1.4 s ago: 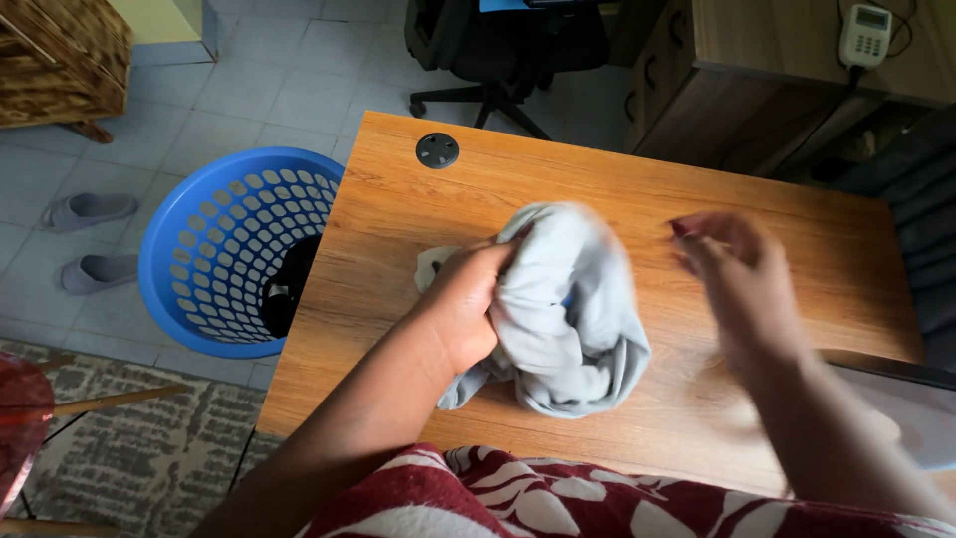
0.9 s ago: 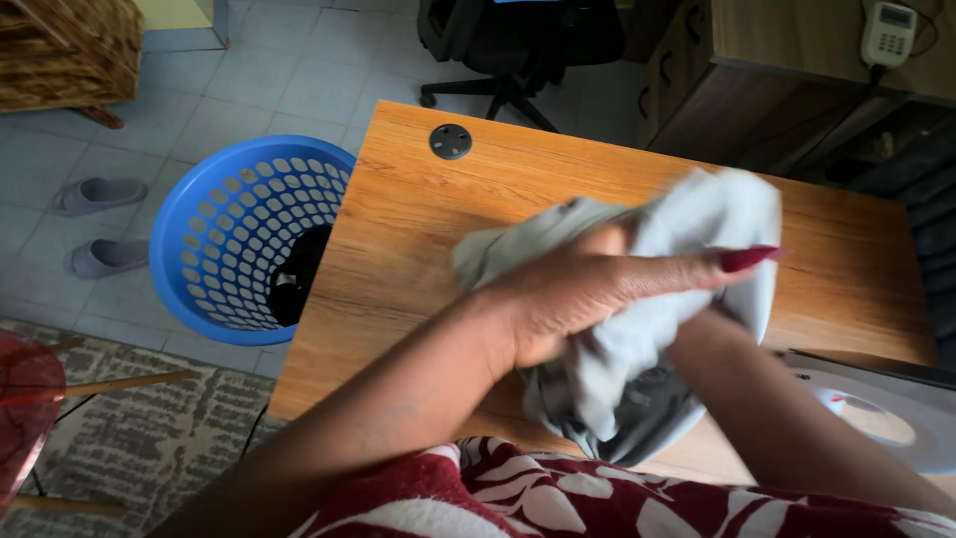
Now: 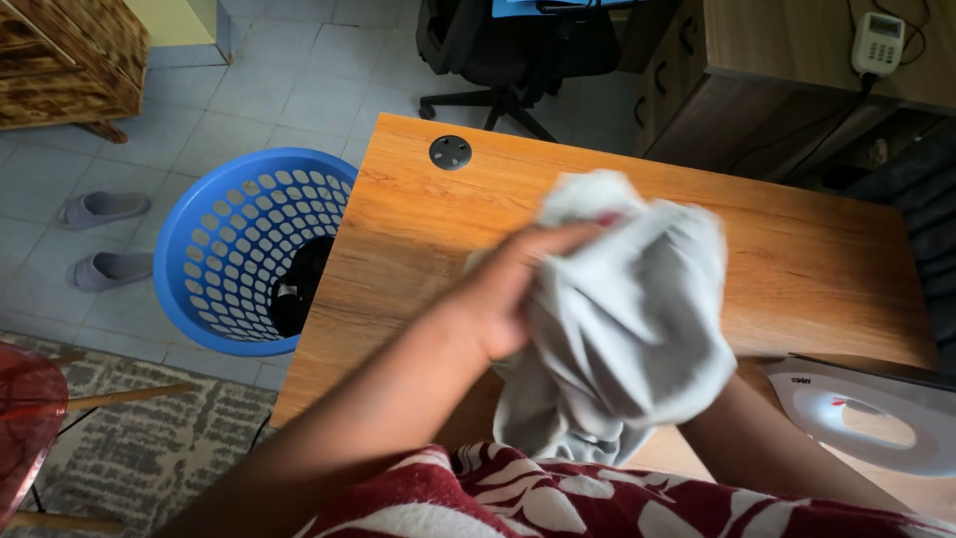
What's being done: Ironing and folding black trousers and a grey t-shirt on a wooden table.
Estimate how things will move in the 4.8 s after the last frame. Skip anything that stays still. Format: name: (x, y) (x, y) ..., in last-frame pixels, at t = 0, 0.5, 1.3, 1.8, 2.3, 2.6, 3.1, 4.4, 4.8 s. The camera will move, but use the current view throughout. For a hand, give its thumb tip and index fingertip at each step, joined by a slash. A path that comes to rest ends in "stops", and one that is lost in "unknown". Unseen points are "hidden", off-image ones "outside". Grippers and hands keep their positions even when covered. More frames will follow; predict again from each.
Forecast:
grey t-shirt: (612, 317) (607, 236) (565, 263) (566, 276) (543, 279) (532, 272) (544, 291) (559, 217) (582, 249)
left hand: (594, 229)/(626, 237) (414, 212)/(437, 212) (471, 214)/(484, 196) (514, 282)/(506, 272) (543, 200)/(544, 211) (530, 168)/(543, 172) (539, 196)/(522, 176) (446, 28)/(444, 19) (449, 107)/(434, 100)
right hand: (642, 257)/(606, 257) (879, 156)/(761, 135) (722, 210)/(689, 196) (711, 213)/(666, 190) (640, 243)/(602, 224) (587, 269)/(563, 245) (614, 231)/(605, 229) (727, 231)/(772, 217) (777, 186)/(777, 168)

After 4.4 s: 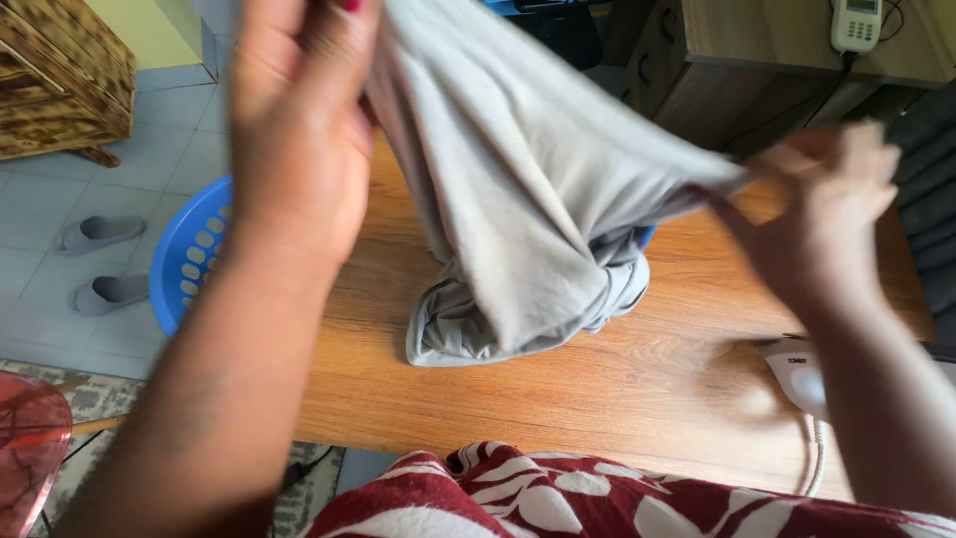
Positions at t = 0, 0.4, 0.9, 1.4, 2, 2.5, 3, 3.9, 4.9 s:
grey t-shirt: (523, 202) (551, 233) (574, 286) (558, 249) (564, 254) (542, 296) (549, 293) (561, 271) (539, 271)
left hand: (367, 10)/(367, 1) (401, 96)/(386, 90) (564, 199)/(547, 183) (490, 157)/(483, 145) (446, 160)/(446, 172) (531, 202)/(558, 235) (562, 221)/(583, 244) (502, 177)/(540, 184) (466, 148)/(509, 157)
right hand: (704, 205)/(748, 187) (747, 153)/(746, 135) (641, 166)/(641, 138) (678, 201)/(659, 204) (735, 207)/(727, 210) (630, 265)/(603, 270) (562, 302)/(543, 266) (646, 264)/(625, 264) (760, 210)/(733, 226)

